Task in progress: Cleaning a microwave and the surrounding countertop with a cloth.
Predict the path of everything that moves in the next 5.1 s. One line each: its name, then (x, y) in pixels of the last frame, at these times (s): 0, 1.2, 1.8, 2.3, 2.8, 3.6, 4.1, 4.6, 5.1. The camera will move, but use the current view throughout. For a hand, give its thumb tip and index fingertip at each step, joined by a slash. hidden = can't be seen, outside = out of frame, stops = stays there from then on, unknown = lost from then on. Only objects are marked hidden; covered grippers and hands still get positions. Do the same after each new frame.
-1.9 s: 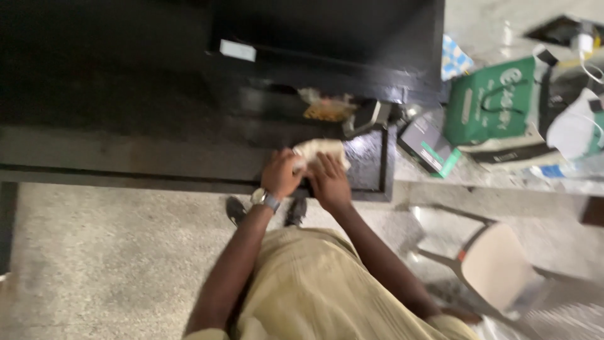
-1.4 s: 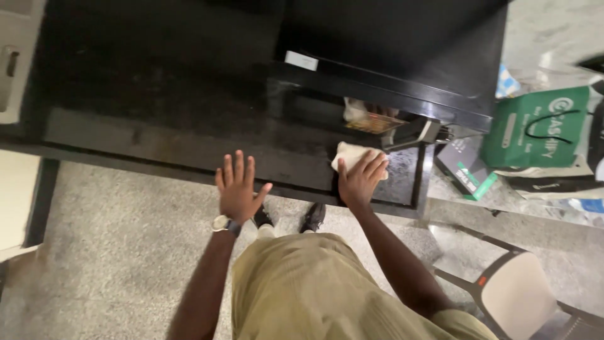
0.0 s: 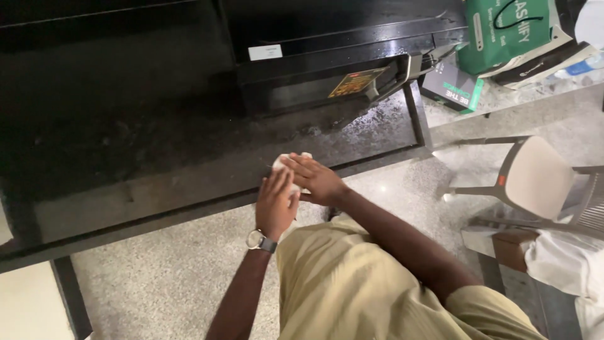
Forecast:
white cloth: (288, 168) (352, 152) (186, 184) (256, 174) (136, 145) (86, 166) (167, 82) (75, 151) (179, 121)
left hand: (295, 192)/(287, 171) (344, 162)/(345, 145) (184, 201)/(181, 183) (213, 191)/(193, 172) (115, 215)/(92, 196) (49, 206)/(35, 188) (75, 208)/(27, 183) (101, 169)/(72, 141) (200, 143)/(185, 108)
right hand: (295, 194)/(282, 168) (356, 166)/(351, 149) (190, 208)/(174, 186) (258, 177)/(258, 151) (110, 177)/(121, 135) (82, 184)/(62, 155) (149, 79)/(158, 55) (106, 161)/(93, 138) (214, 153)/(222, 141)

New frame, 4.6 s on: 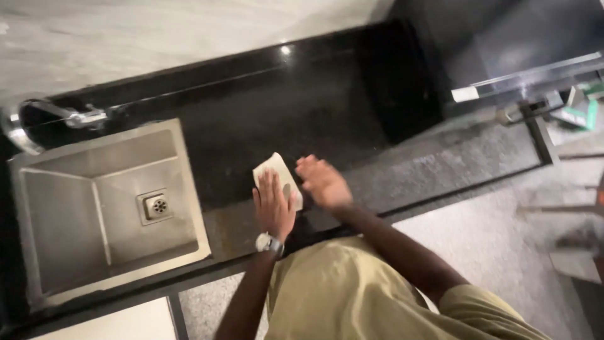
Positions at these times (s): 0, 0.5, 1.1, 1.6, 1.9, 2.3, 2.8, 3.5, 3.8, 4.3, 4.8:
white cloth: (277, 179) (344, 150) (340, 93) (265, 165) (346, 112) (306, 71) (225, 182) (220, 135) (280, 135) (214, 155) (291, 180)
left hand: (295, 193)/(273, 171) (361, 167)/(349, 139) (260, 225)/(247, 204) (261, 224)/(245, 203) (263, 219)/(248, 198) (266, 221)/(250, 199) (245, 192)/(219, 178) (246, 137)/(217, 122) (304, 149)/(287, 125) (243, 159)/(212, 145) (267, 183)/(253, 168)
right hand: (306, 186)/(299, 169) (377, 175)/(380, 165) (327, 90)/(338, 73) (261, 180)/(253, 158) (333, 122)/(338, 101) (286, 83)/(299, 61) (239, 212)/(221, 195) (297, 199)/(291, 173) (318, 186)/(305, 172) (318, 188)/(303, 188) (290, 189)/(287, 170)

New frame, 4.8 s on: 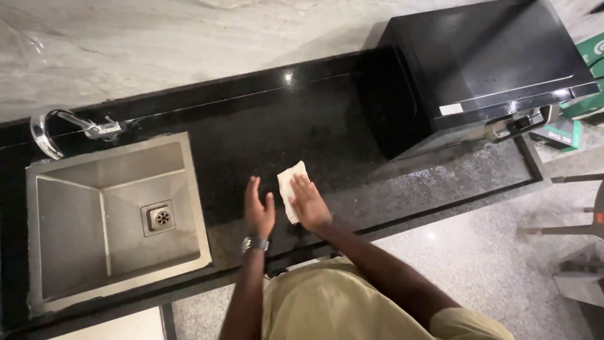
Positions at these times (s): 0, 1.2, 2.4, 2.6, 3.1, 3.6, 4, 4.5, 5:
white cloth: (293, 190) (352, 181) (290, 219) (226, 220) (290, 230) (308, 228) (195, 267) (124, 287) (120, 284)
left hand: (270, 193)/(257, 178) (268, 217)/(248, 186) (312, 215)/(294, 190) (248, 212)/(227, 190) (312, 245)/(298, 214) (325, 242)/(313, 210) (212, 275)/(196, 253) (137, 292)/(117, 272) (148, 278)/(107, 268)
right hand: (292, 199)/(290, 181) (338, 192)/(347, 167) (361, 201)/(361, 189) (362, 201)/(362, 188) (368, 198)/(363, 185) (361, 195)/(355, 183) (350, 192)/(347, 179) (317, 212)/(320, 199) (205, 278)/(200, 257)

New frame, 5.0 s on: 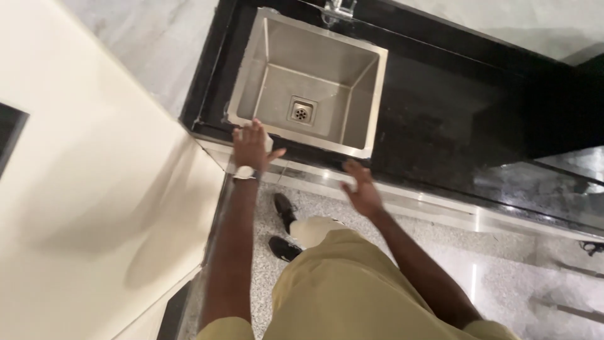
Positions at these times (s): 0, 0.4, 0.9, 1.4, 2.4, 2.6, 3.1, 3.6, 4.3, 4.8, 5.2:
white cloth: (261, 141) (251, 139) (211, 139) (213, 137) (239, 37) (235, 53) (213, 85) (217, 110) (271, 147) (365, 177) (389, 185)
left hand: (283, 153)/(259, 122) (265, 141)/(246, 123) (219, 150)/(208, 136) (224, 163)/(213, 145) (245, 61)/(239, 38) (242, 82)/(239, 63) (223, 136)/(214, 113) (226, 136)/(218, 114) (265, 160)/(266, 156) (355, 192)/(355, 192) (379, 194)/(383, 187)
right hand: (341, 183)/(345, 165) (254, 169)/(258, 149) (229, 173)/(220, 149) (225, 162)/(207, 143) (244, 62)/(238, 39) (241, 81)/(236, 56) (215, 109)/(209, 89) (225, 134)/(219, 112) (269, 166)/(272, 151) (362, 202)/(364, 194) (390, 199)/(393, 188)

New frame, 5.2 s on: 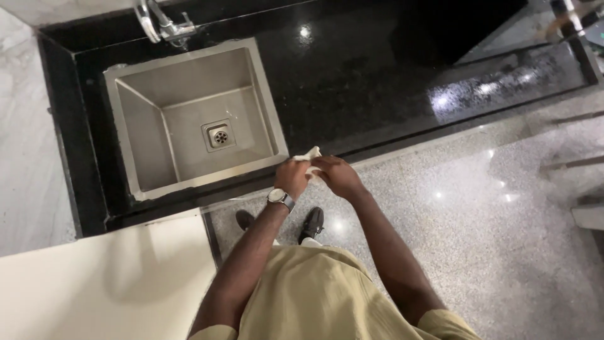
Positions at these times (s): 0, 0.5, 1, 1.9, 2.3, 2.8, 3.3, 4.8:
white cloth: (310, 161) (299, 148) (304, 138) (278, 97) (276, 73) (270, 79) (223, 77) (281, 97)
left hand: (308, 173)/(308, 164) (298, 169)/(296, 155) (291, 171)/(290, 147) (270, 142)/(268, 119) (255, 116)/(251, 107) (289, 92)/(284, 67) (236, 81)/(220, 57) (272, 114)/(274, 99)
right hand: (315, 174)/(313, 162) (305, 153)/(302, 133) (290, 151)/(294, 132) (266, 108)/(266, 91) (266, 81)/(265, 63) (284, 96)/(283, 83) (283, 111)/(287, 91) (283, 119)/(282, 105)

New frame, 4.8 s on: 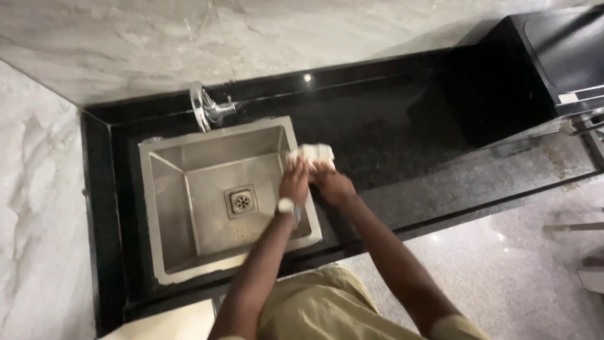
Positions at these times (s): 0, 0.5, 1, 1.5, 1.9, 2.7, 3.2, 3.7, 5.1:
white cloth: (312, 158) (306, 159) (330, 210) (331, 226) (398, 203) (434, 181) (370, 150) (429, 144) (294, 134)
left hand: (303, 174)/(304, 159) (302, 177)/(296, 165) (330, 231)/(325, 219) (334, 241)/(327, 236) (388, 219)/(386, 217) (405, 214)/(388, 190) (359, 219)/(340, 199) (362, 231)/(339, 204) (309, 142)/(295, 125)
right hand: (316, 181)/(313, 166) (317, 182)/(304, 168) (333, 235)/(330, 225) (343, 239)/(331, 231) (409, 221)/(401, 210) (420, 185)/(440, 168) (355, 159)/(368, 137) (413, 153)/(426, 131) (433, 193)/(438, 179)

